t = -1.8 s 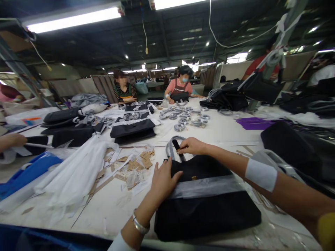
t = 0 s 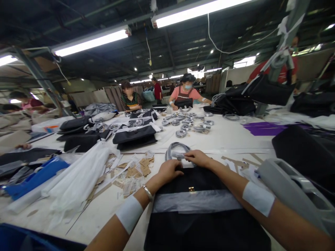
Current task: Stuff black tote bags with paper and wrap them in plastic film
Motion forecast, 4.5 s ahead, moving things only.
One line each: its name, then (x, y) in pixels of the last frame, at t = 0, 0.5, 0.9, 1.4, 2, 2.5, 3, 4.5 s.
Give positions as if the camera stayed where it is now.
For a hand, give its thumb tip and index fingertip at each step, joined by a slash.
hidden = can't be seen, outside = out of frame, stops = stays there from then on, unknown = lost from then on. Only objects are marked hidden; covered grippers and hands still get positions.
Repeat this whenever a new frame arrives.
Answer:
left hand: (183, 174)/(182, 169) (181, 170)/(181, 169) (182, 173)/(181, 174) (182, 173)/(181, 173) (180, 174)/(181, 171) (187, 187)/(186, 186) (193, 217)/(195, 202) (192, 225)/(200, 217)
right hand: (185, 159)/(182, 158) (187, 163)/(184, 164) (177, 162)/(178, 159) (176, 161)/(176, 158) (179, 158)/(179, 161) (193, 185)/(189, 186) (199, 198)/(191, 197) (202, 202)/(193, 198)

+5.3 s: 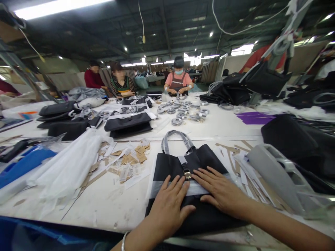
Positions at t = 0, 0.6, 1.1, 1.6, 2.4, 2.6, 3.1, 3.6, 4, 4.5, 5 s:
black tote bag with gold clasp: (195, 187) (195, 187) (192, 179) (188, 173) (184, 157) (183, 152) (184, 154) (191, 176) (192, 180) (196, 180) (197, 180)
coiled strap wrapped in film: (177, 121) (177, 121) (177, 121) (177, 121) (177, 121) (176, 120) (179, 110) (179, 130) (181, 135) (184, 133) (189, 132)
left hand: (194, 207)/(191, 182) (177, 192)/(175, 178) (169, 140)/(164, 138) (164, 134)/(166, 137) (173, 120)/(169, 126) (173, 123)/(170, 128) (171, 117)/(170, 124) (177, 120)/(176, 123) (179, 126)/(176, 127) (179, 131)/(178, 127) (182, 137)/(183, 127)
right hand: (200, 197)/(191, 176) (206, 185)/(198, 171) (180, 135)/(180, 132) (178, 132)/(176, 131) (176, 119)/(174, 122) (175, 121)/(176, 120) (182, 116)/(180, 112) (183, 138)/(177, 132) (182, 131)/(182, 134) (185, 127)/(181, 130) (188, 128)/(181, 136)

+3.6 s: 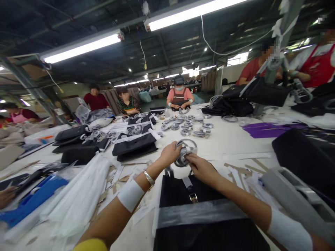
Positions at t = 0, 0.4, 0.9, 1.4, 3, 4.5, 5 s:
black tote bag with gold clasp: (202, 213) (202, 220) (206, 224) (207, 225) (206, 219) (197, 199) (198, 197)
coiled strap wrapped in film: (184, 155) (187, 161) (190, 161) (194, 161) (184, 168) stops
left hand: (181, 146)/(180, 149) (183, 154)/(180, 154) (184, 160)/(182, 154) (187, 168)/(188, 156) (181, 165)/(181, 162) stops
right hand: (189, 165)/(182, 160) (187, 158)/(187, 162) (189, 160)/(186, 161) (192, 162)/(187, 167) (236, 167)/(236, 169) unknown

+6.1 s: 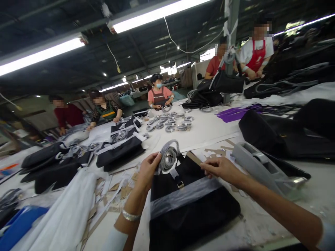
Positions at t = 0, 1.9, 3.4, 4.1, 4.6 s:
black tote bag with gold clasp: (188, 199) (185, 203) (186, 205) (186, 203) (188, 199)
brown and white paper strip: (195, 159) (166, 162) (170, 169) (171, 167) (168, 168)
left hand: (162, 154)/(164, 152) (171, 167)/(164, 155) (166, 175)/(171, 166) (169, 172)/(167, 164) (169, 169)/(166, 166)

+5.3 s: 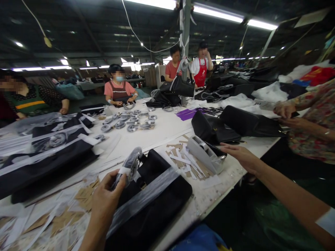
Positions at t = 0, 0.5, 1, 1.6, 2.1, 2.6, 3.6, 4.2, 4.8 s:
black tote bag with gold clasp: (148, 201) (148, 200) (148, 203) (148, 203) (149, 203) (149, 202) (146, 193) stops
coiled strap wrapped in film: (129, 167) (129, 167) (130, 167) (139, 163) (141, 163) (141, 164) (122, 156) stops
brown and white paper strip: (125, 172) (126, 169) (125, 169) (129, 169) (131, 170) (132, 171) hidden hidden hidden
brown hang tag with string: hidden hidden hidden hidden hidden hidden (87, 187) (73, 176) (124, 168)
left hand: (126, 173)/(122, 171) (127, 171)/(122, 169) (125, 171)/(123, 168) (129, 173)/(128, 171) (131, 176)/(130, 172) (132, 177)/(130, 171) (92, 181)/(86, 186) (63, 157)/(68, 159) (92, 149)/(97, 145)
right hand: (221, 147)/(219, 149) (229, 164)/(229, 165) unknown

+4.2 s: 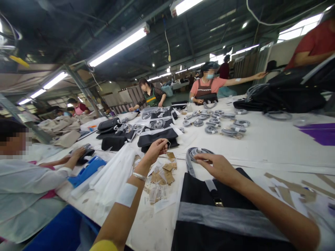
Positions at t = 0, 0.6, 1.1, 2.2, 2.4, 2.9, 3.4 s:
brown hang tag with string: (170, 155) (212, 176) hidden (196, 175) (191, 168) (189, 167) (187, 166)
left hand: (169, 141)/(169, 142) (190, 144)/(191, 141) (186, 178)/(189, 177) (186, 165)/(185, 158) (187, 163)/(185, 157) unknown
right hand: (197, 161)/(192, 157) (197, 155)/(193, 156) (203, 169)/(202, 171) (199, 175)/(193, 169) (195, 177)/(191, 167) (194, 169)/(191, 168) (197, 174)/(195, 169)

